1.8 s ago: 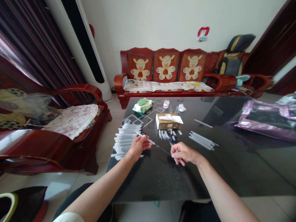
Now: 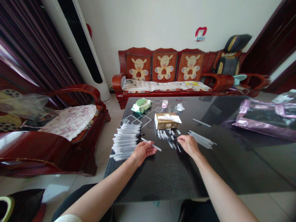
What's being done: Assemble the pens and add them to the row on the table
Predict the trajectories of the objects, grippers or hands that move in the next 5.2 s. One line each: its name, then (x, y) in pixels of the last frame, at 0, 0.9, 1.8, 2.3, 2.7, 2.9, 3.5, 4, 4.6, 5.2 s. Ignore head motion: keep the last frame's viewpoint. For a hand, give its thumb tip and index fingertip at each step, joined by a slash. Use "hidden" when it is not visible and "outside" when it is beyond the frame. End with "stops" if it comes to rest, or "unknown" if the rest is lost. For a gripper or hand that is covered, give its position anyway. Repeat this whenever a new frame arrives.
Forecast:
right hand: (179, 140)/(177, 140) (171, 139)/(171, 140) (164, 148)/(163, 146) (164, 149)/(163, 146) (163, 149)/(162, 146) (163, 149)/(163, 147) (164, 148)/(163, 146) stops

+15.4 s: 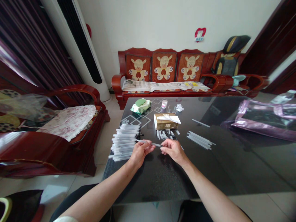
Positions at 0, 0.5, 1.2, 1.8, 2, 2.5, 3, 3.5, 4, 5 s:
right hand: (161, 148)/(162, 147) (161, 148)/(162, 147) (161, 148)/(161, 147) (162, 146)/(162, 151) (162, 145)/(161, 152) (162, 146)/(161, 149) (161, 147)/(161, 150) (162, 145)/(162, 153) (164, 142)/(161, 149) (161, 146)/(160, 150)

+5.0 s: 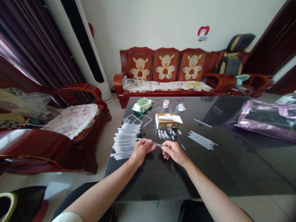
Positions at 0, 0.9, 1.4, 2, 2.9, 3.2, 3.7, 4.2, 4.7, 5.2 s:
translucent pen barrel: (151, 142) (150, 142) (150, 143) (155, 143) (170, 135) (162, 137) (162, 135) (158, 136) (157, 141) (158, 140)
left hand: (153, 141)/(152, 142) (152, 140)/(152, 144) (153, 141)/(152, 144) (155, 143)/(156, 145) (151, 146)/(155, 142) (153, 149)/(158, 145) (153, 146)/(156, 141) (151, 139)/(151, 139) (145, 134)/(145, 133) (145, 135)/(145, 134)
right hand: (163, 146)/(162, 149) (163, 146)/(161, 151) (163, 145)/(163, 153) (162, 149)/(163, 155) (175, 138)/(173, 138) (168, 140)/(166, 138) (166, 139)/(163, 138) (163, 143)/(160, 144) (164, 144)/(162, 147) (166, 143)/(163, 146)

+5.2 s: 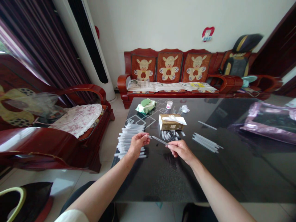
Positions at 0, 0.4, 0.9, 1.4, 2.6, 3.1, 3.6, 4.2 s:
translucent pen barrel: (161, 141) (163, 141) (160, 142) (159, 143) (158, 146) (157, 146) (141, 132) (134, 129)
left hand: (149, 136)/(149, 135) (152, 139)/(152, 138) (150, 136)/(150, 136) (150, 137)/(151, 137) (152, 139)/(155, 142) (152, 139)/(155, 141) (136, 127)/(136, 126) (125, 128)/(125, 128)
right hand: (169, 145)/(167, 147) (170, 144)/(167, 147) (169, 146)/(166, 149) (166, 148)/(164, 150) (164, 149)/(162, 156) (163, 148)/(162, 155) (167, 144)/(164, 149) (168, 144)/(165, 149)

